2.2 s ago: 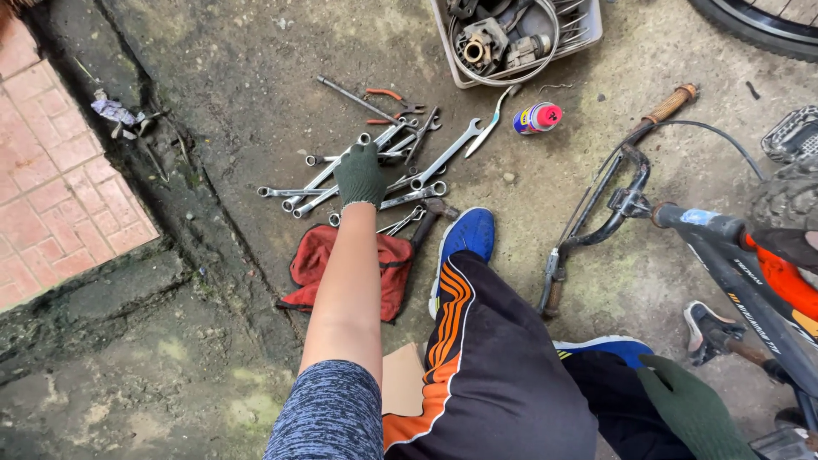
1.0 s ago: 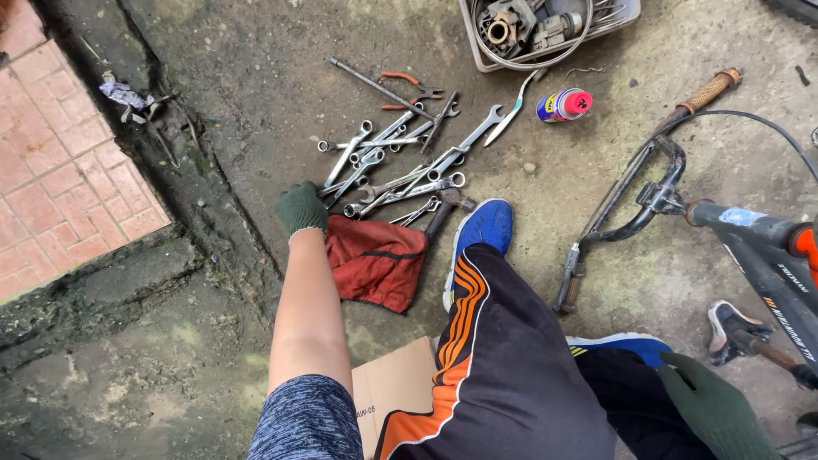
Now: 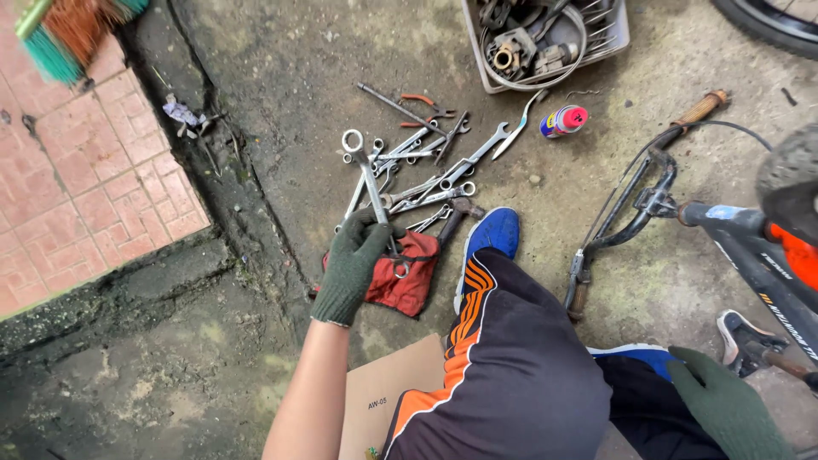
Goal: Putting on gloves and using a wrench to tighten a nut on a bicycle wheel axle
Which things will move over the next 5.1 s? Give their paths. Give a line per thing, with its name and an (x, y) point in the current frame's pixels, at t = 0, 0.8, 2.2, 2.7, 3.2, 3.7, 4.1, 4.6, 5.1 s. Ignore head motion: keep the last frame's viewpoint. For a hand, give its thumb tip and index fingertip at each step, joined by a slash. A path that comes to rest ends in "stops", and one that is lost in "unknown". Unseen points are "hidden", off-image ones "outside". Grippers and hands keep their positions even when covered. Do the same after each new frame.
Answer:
offset ring wrench: (374, 198) outside outside outside outside outside outside (691, 351) (674, 322)
red cloth: (399, 275) (399, 275) (399, 275) (399, 275) (399, 275) (399, 275) (399, 275) (358, 273) (350, 277)
left hand: (386, 226)/(389, 216) (555, 436)/(574, 433) outside outside outside outside outside (431, 255)/(421, 237) (366, 266)/(369, 261)
right hand: (677, 374)/(673, 354) outside outside outside outside outside outside (697, 360)/(707, 370) (686, 341)/(685, 343)

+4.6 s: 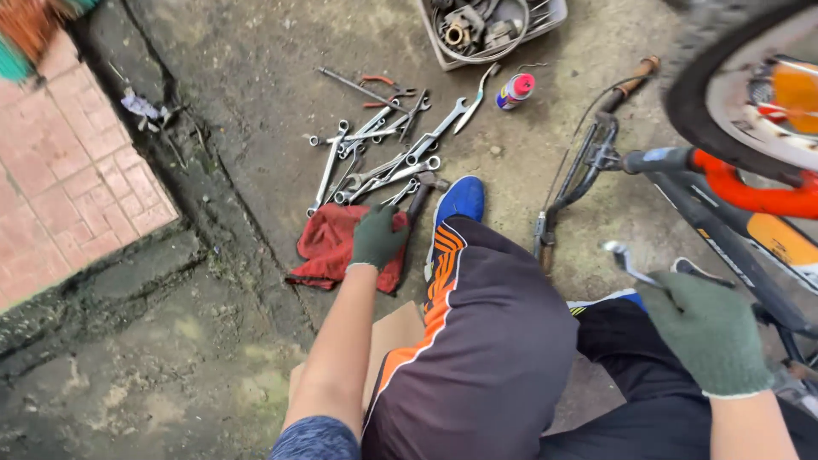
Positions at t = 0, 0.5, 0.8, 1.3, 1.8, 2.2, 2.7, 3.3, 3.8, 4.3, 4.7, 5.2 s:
offset ring wrench: (642, 276) (630, 259) (641, 255) (632, 254) (629, 250) (630, 248) (605, 254) (599, 258) (601, 261) (595, 262) stops
long offset ring wrench: (345, 172) (345, 172) (345, 172) (345, 172) (345, 172) (345, 172) (345, 172) (345, 172) (345, 172) (327, 173) (337, 162) (333, 136)
red cloth: (335, 245) (328, 250) (267, 267) (292, 250) stops
hammer with dark handle: (415, 211) (415, 211) (415, 211) (415, 211) (415, 217) (399, 212) (297, 174) stops
tarnished combination wrench: (380, 171) (380, 171) (380, 171) (380, 171) (380, 171) (380, 171) (380, 171) (380, 171) (380, 171) (380, 171) (380, 171) (392, 148)
left hand: (405, 225)/(395, 209) (342, 239)/(345, 235) (230, 272)/(237, 260) (376, 238)/(364, 224) (408, 231)/(406, 226) (393, 235)/(385, 228) (300, 189)/(292, 182) (397, 171)/(395, 141) (394, 147)/(379, 124) (372, 177)/(370, 167) (390, 195)/(380, 188) (373, 183)/(369, 183)
right hand: (649, 285)/(659, 295) (640, 275)/(640, 277) (648, 272)/(638, 260) (636, 265)/(635, 271) (629, 262)/(629, 263) (632, 258)/(628, 256) (611, 267)/(608, 263) (604, 273)/(605, 262) (608, 275)/(607, 265) (604, 279)/(604, 267) (607, 285)/(601, 272) (611, 283)/(600, 273)

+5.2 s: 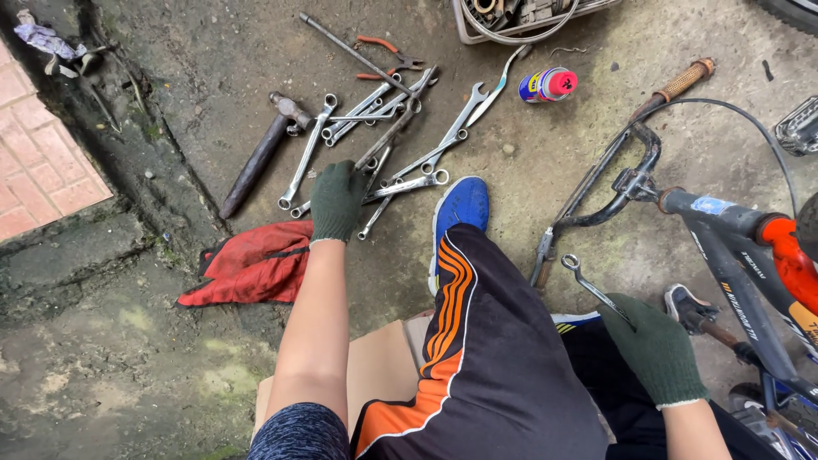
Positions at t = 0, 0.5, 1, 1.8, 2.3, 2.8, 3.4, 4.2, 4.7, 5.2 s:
offset ring wrench: (599, 294) (611, 284) (605, 284) (600, 286) (600, 285) (599, 282) (460, 170) hidden hidden hidden
long offset ring wrench: (307, 207) (307, 207) (307, 207) (307, 207) (335, 185) (334, 186) (326, 221) hidden hidden hidden
left hand: (360, 175)/(354, 174) (408, 160)/(399, 148) (436, 168)/(433, 156) (405, 181)/(397, 161) (308, 211)/(309, 194) (314, 206)/(313, 204) (337, 235)/(342, 248) (577, 318)/(579, 297) outside outside
right hand: (614, 320)/(604, 308) (629, 318)/(609, 297) (624, 318)/(606, 300) (622, 320)/(604, 300) (623, 319)/(604, 299) (619, 311)/(601, 295) (456, 186)/(459, 182) (555, 280)/(532, 246) outside outside

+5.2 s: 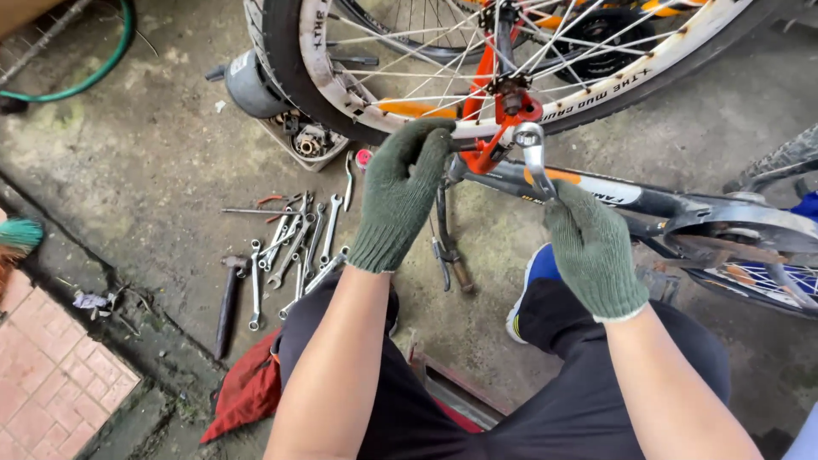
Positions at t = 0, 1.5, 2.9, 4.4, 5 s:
long offset ring wrench: (543, 181) (570, 144) (587, 133) (626, 114) (634, 103)
orange and black bicycle: (518, 166) (543, 165) stops
left hand: (445, 131)/(451, 119) (360, 97)/(312, 57) (361, 100)/(318, 58) (359, 97)/(312, 55) (360, 97)/(323, 66)
right hand: (546, 203)/(548, 186) (594, 154)/(580, 139) (616, 140)/(609, 124) (647, 120)/(690, 80) (714, 52)/(701, 64)

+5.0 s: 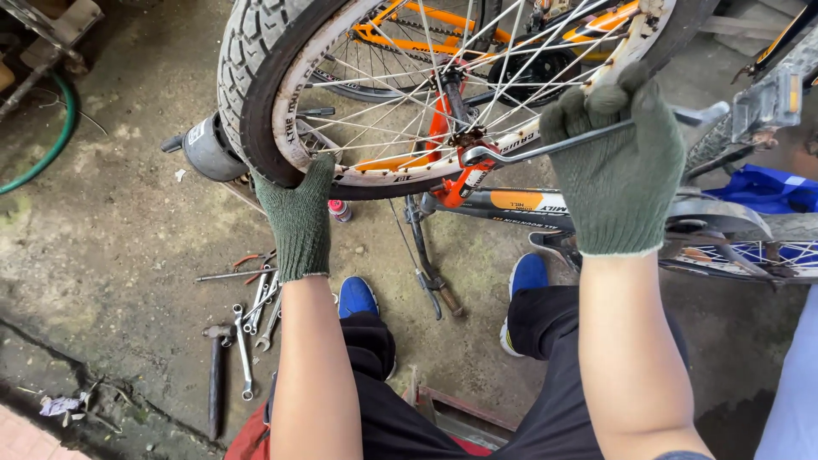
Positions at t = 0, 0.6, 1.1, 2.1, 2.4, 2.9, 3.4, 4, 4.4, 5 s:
long offset ring wrench: (585, 137) (583, 138) (593, 147) (592, 148) (586, 134) (595, 133) (593, 133) (597, 131) (554, 147) (564, 155)
orange and black bicycle: (501, 185) (498, 184) (503, 185) (507, 189) (505, 185) (466, 174) (462, 182) (463, 188) (461, 187) (507, 184)
left hand: (327, 156)/(287, 131) (327, 160)/(285, 136) (325, 162)/(284, 133) (325, 162)/(281, 138) (314, 171)/(233, 148) (594, 152)/(605, 109) (610, 144)/(581, 143) (619, 136)/(593, 142) (604, 153)/(598, 136) (375, 163)/(324, 138)
right hand: (642, 86)/(632, 95) (673, 81)/(631, 104) (808, 110)/(772, 60) (769, 96)/(748, 54) (770, 84)/(742, 50) (797, 55)/(743, 48) outside/(760, 92) (789, 113)/(764, 88) (613, 149)/(613, 114) (650, 162)/(682, 161)

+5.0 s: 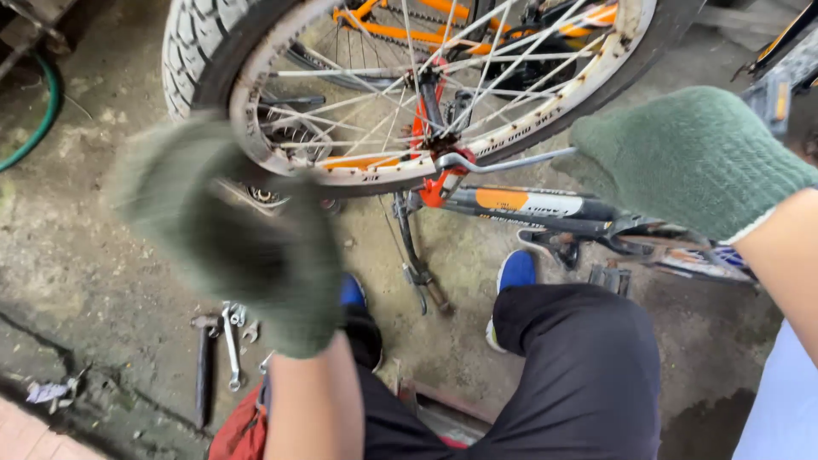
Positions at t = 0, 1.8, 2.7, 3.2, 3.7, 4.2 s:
long offset ring wrench: (543, 157) (564, 168) (536, 151) (543, 146) (557, 138) (531, 250)
left hand: (316, 171)/(256, 145) (296, 154)/(236, 132) (296, 151)/(241, 124) (299, 150)/(244, 123) (285, 181)/(218, 132) (323, 236)/(306, 216)
right hand: (629, 167)/(662, 166) (571, 167)/(620, 167) (672, 81)/(632, 104) (660, 79)/(622, 86) (656, 96)/(651, 126) (512, 232)/(515, 237)

